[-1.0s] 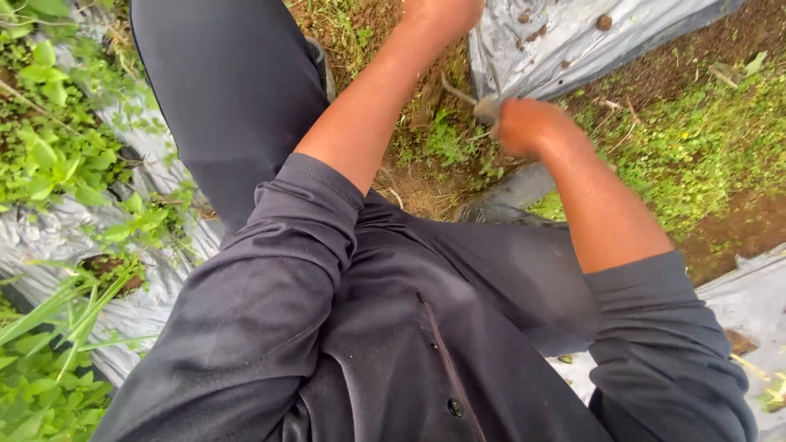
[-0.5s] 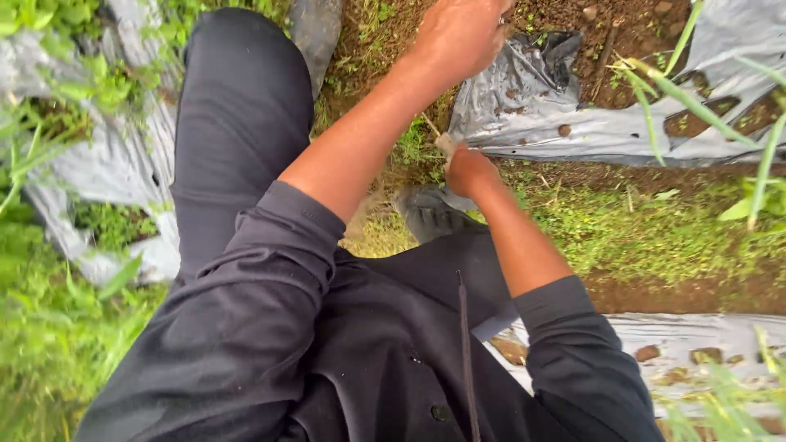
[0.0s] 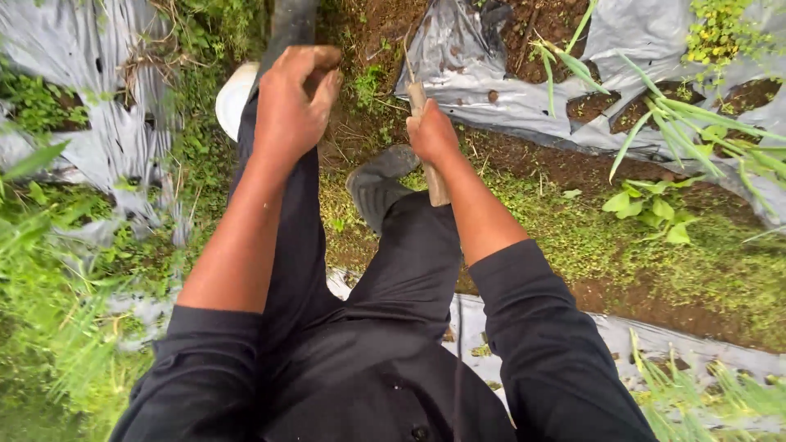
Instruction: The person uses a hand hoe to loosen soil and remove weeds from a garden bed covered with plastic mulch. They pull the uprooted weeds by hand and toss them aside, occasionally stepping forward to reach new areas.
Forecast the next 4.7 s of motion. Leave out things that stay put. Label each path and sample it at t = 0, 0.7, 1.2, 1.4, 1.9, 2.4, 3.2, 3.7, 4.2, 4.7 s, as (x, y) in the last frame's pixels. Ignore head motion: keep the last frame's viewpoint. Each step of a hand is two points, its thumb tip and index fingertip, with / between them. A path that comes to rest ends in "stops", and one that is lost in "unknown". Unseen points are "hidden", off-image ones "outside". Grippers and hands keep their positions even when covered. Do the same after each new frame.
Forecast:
hand hoe with wooden handle: (415, 93) (364, 40) (357, 63) (352, 101) (381, 101) (380, 99) (378, 104) (402, 101) (417, 101) (410, 100)
small green weed clump: (367, 86) (367, 86) (367, 86) (367, 86) (367, 86) (367, 86) hidden hidden (362, 104) (325, 149)
left hand: (333, 74)/(336, 56) (309, 167)/(308, 156) (323, 174)/(323, 163) (337, 188)/(339, 177) (349, 229)/(351, 218) (354, 239)/(357, 230) (364, 189)/(363, 176) (375, 108)/(366, 90) (367, 114)/(367, 106) (331, 159)/(327, 147)
right hand: (409, 123)/(420, 115) (364, 63)/(373, 58) (360, 94)/(373, 84) (350, 101)/(364, 110) (387, 116)/(396, 112) (377, 121)/(384, 122) (384, 125)/(394, 123) (405, 125)/(416, 118) (424, 131)/(433, 104) (412, 120)/(422, 116)

